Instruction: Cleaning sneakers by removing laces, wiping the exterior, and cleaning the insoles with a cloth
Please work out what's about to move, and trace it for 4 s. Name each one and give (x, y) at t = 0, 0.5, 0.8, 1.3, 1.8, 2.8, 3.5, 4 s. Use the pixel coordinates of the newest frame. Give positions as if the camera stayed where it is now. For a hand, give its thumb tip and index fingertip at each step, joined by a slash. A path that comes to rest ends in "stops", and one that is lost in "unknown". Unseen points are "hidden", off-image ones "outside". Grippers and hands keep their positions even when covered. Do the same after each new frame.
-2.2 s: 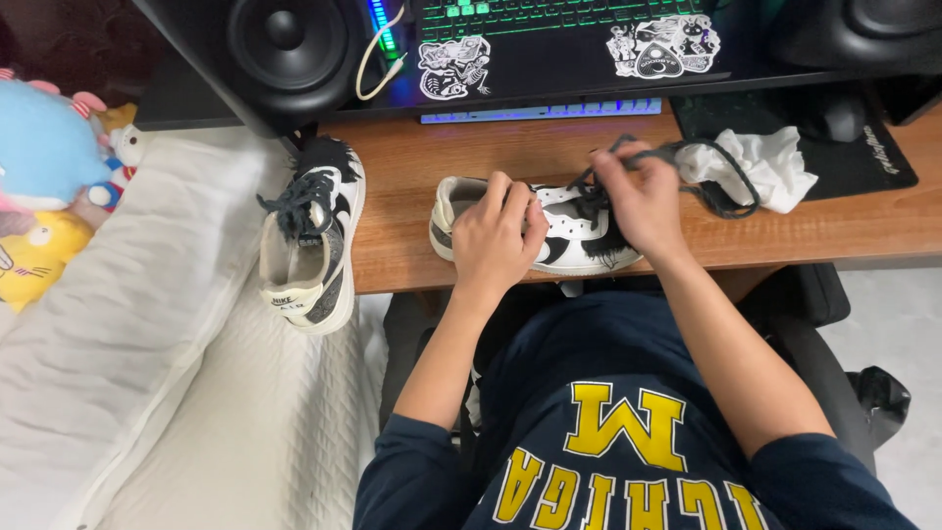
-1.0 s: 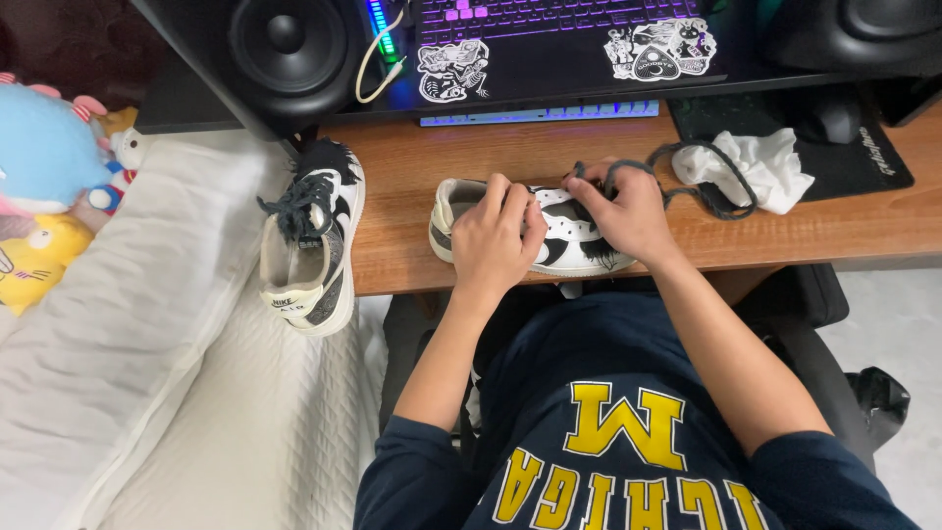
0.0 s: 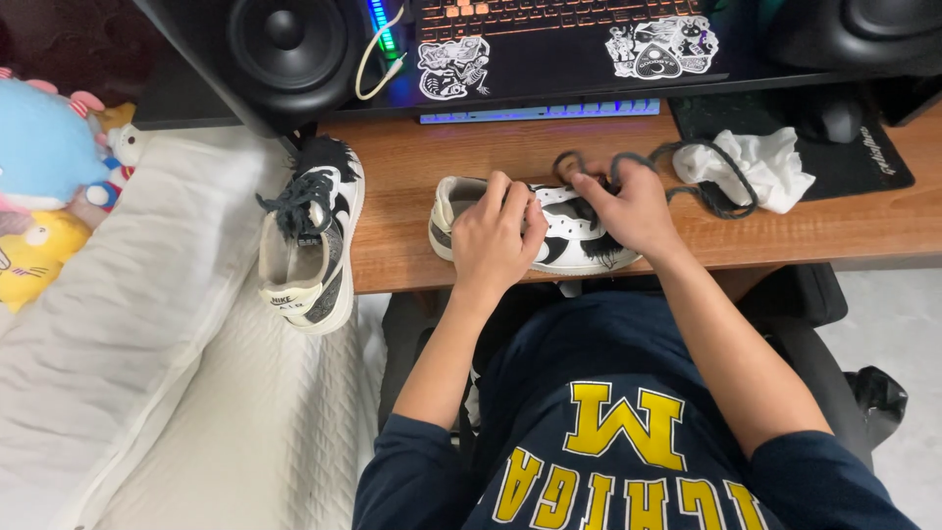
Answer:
right hand: (576, 180)/(584, 174) (580, 168)/(588, 149) (573, 194)/(570, 173) (591, 162)/(594, 146) (573, 178)/(574, 175) (623, 176)/(601, 161) (596, 224)/(587, 217) (598, 211)/(592, 209)

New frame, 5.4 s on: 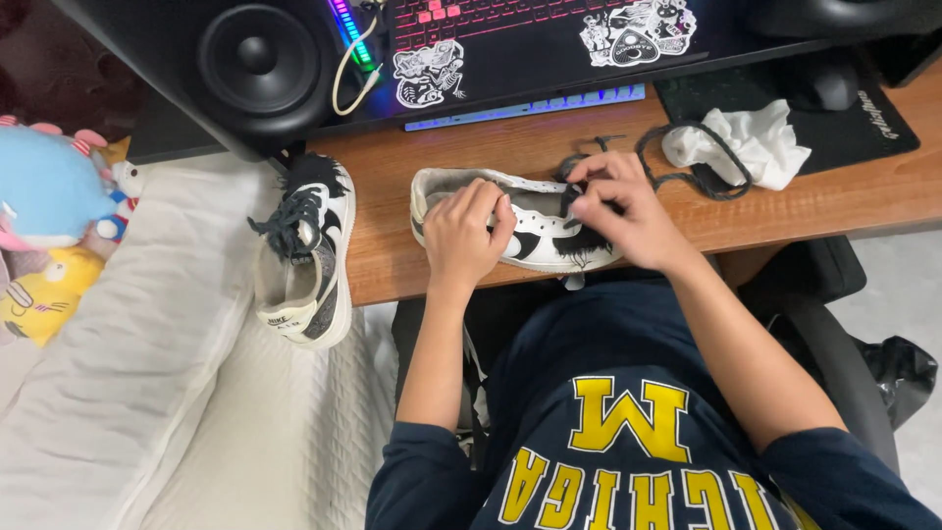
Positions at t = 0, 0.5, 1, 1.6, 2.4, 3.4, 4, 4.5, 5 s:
dark shoelace: (655, 171) (653, 171) (652, 175) (647, 180) (643, 191) (644, 198) (642, 199) (650, 190) (652, 188)
right hand: (573, 207)/(591, 221) (573, 204)/(591, 222) (561, 214)/(579, 223) (566, 213)/(587, 228) (556, 224)/(587, 227) (590, 197)/(608, 220) (588, 203)/(609, 220) (596, 192)/(599, 207) (576, 203)/(597, 215)

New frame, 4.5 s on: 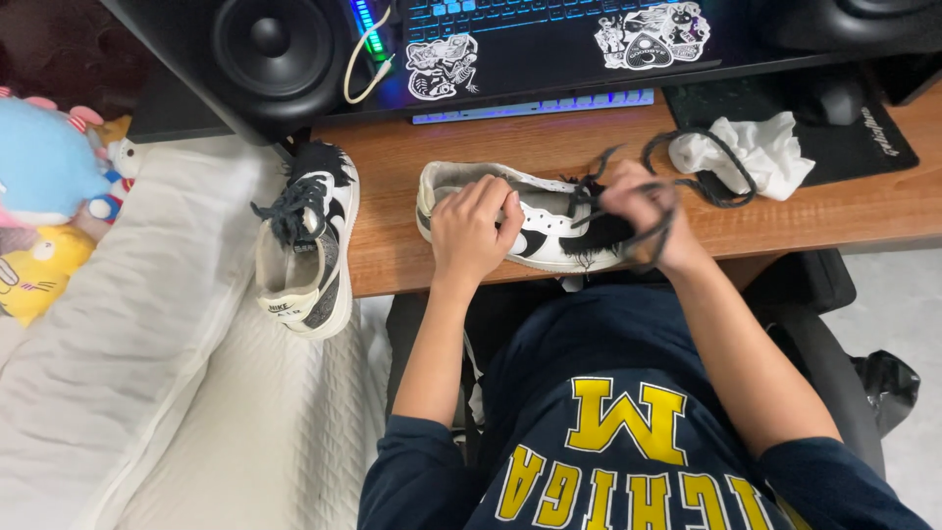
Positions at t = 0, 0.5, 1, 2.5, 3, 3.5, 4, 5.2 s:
dark shoelace: (658, 194) (660, 193) (661, 193) (655, 190) (656, 195) (675, 174) stops
right hand: (604, 194)/(606, 209) (583, 203)/(603, 216) (577, 209)/(596, 228) (574, 210)/(594, 233) (570, 220)/(590, 233) (639, 171)/(661, 194) (701, 151)/(724, 195) (598, 208)/(625, 224)

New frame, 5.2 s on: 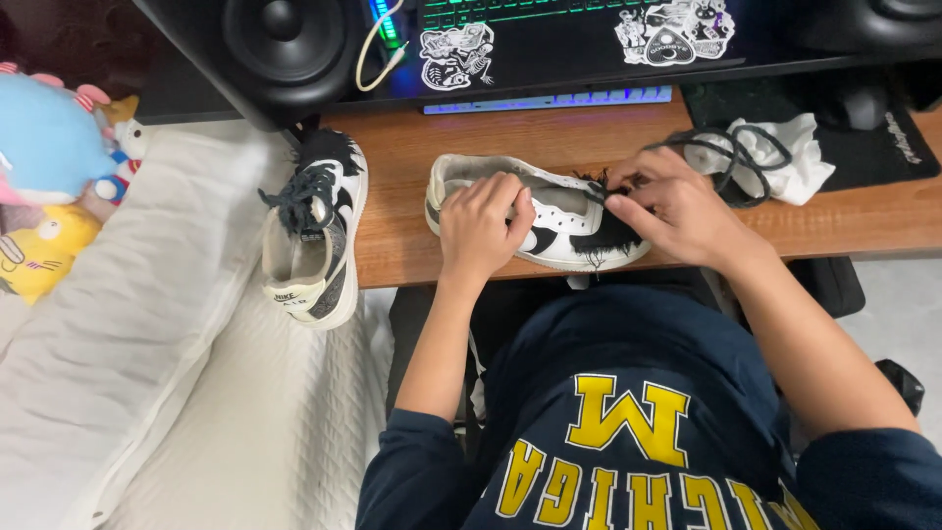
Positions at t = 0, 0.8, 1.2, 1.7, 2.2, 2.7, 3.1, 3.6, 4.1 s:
dark shoelace: (689, 165) (676, 171) (688, 169) (690, 166) (671, 172) (704, 163) (686, 162) (707, 159) (706, 157)
right hand: (610, 204)/(637, 222) (650, 243)/(654, 176) (605, 206)/(603, 192) (628, 164)/(627, 159) (644, 164)/(646, 142) (605, 176)/(608, 171) (638, 156)/(637, 141) (592, 180)/(595, 173) (600, 185)/(602, 168)

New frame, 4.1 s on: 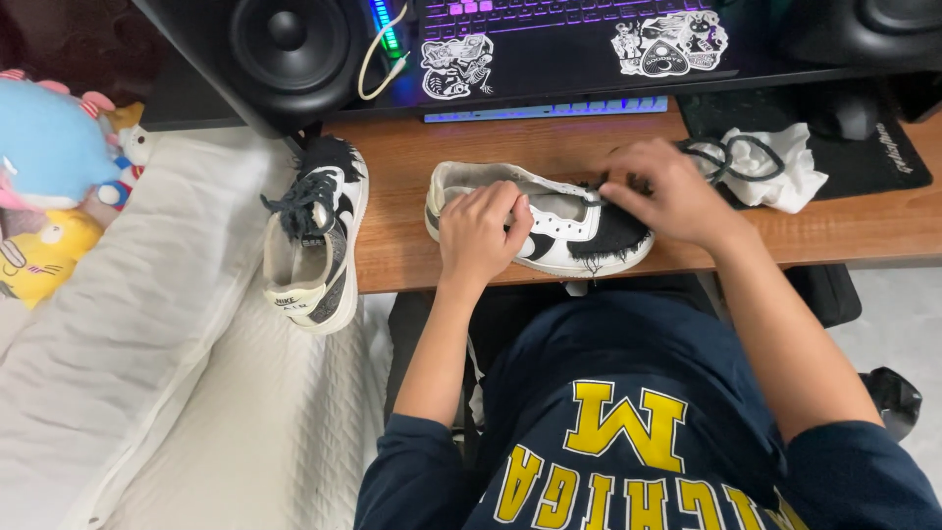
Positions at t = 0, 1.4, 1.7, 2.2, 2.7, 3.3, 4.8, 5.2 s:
dark shoelace: (702, 165) (668, 172) (695, 169) (658, 183) (695, 173) (690, 174) (658, 185) (693, 172)
right hand: (599, 192)/(601, 175) (626, 171)/(628, 157) (587, 193)/(587, 184) (636, 168)/(636, 158) (593, 190)/(588, 182) (605, 195)/(599, 178) (624, 167)/(633, 163) (583, 193)/(586, 187)

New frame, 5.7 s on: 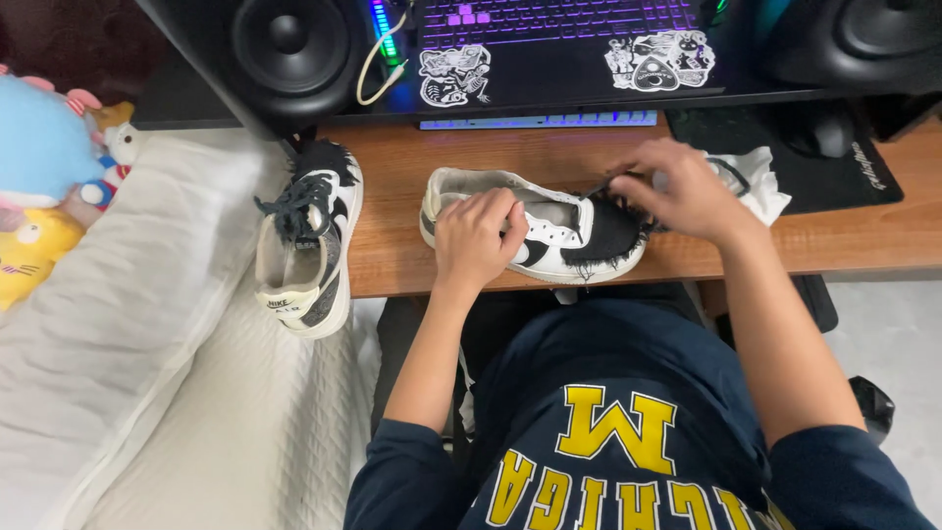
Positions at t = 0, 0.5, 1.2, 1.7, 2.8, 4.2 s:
dark shoelace: (648, 194) (646, 195) (656, 200) (656, 174) (628, 185) (603, 176)
crumpled white cloth: (746, 183) (746, 183) (746, 183) (746, 183) (746, 183) (723, 177)
right hand: (610, 186)/(614, 176) (631, 174)/(635, 168) (662, 241)/(628, 206) (681, 128)/(649, 126) (712, 199)/(718, 168) (681, 163)/(682, 155)

